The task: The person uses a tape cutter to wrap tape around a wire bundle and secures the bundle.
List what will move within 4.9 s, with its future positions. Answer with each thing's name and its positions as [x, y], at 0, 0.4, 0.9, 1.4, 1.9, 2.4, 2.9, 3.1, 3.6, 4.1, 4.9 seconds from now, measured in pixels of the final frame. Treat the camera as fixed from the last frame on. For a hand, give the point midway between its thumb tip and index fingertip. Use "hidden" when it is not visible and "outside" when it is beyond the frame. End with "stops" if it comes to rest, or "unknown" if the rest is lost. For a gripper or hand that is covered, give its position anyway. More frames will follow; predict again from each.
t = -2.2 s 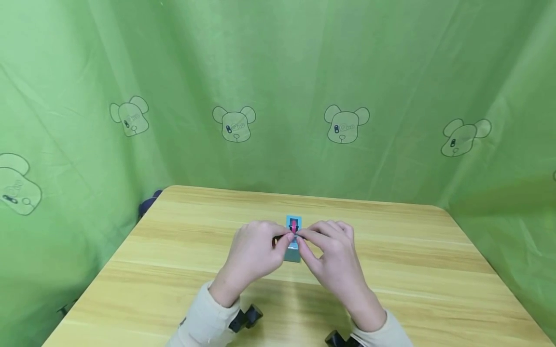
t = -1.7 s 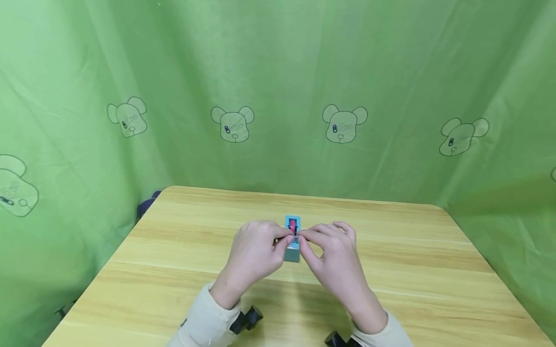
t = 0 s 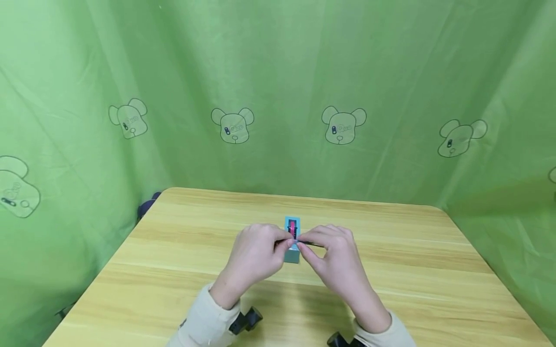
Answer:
left hand: [306, 241] [307, 242] [309, 241] [310, 240] [309, 240] [305, 238] [302, 236] [301, 236] [298, 234] [297, 234] [294, 238]
right hand: [310, 242] [310, 243] [313, 242] [316, 241] [317, 241] [319, 240] [323, 238] [324, 237] [326, 237] [328, 236] [328, 241]

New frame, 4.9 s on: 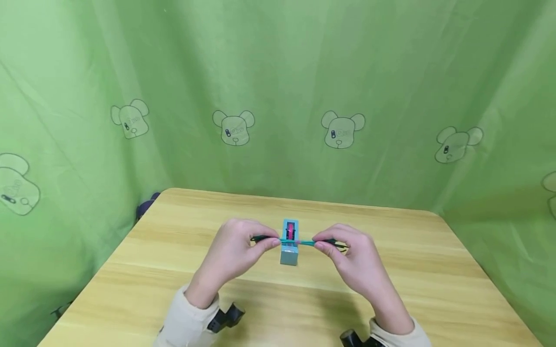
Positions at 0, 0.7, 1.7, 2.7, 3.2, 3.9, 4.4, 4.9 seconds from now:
teal wire bundle: [295, 242] [289, 260] [289, 277] [285, 292] [283, 300] [281, 306] stops
left hand: [294, 239] [286, 258] [285, 274] [282, 288] [280, 297] [279, 303] stops
right hand: [327, 242] [321, 259] [321, 278] [317, 292] [314, 299] [312, 305] stops

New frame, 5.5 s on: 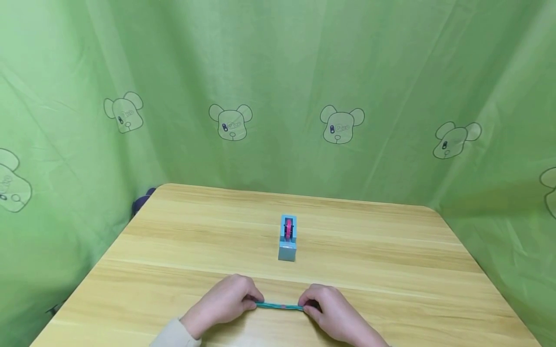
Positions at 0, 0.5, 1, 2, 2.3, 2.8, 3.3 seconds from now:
left hand: [275, 303] [275, 303] [274, 306] [274, 300] [275, 300] [277, 300] [280, 292]

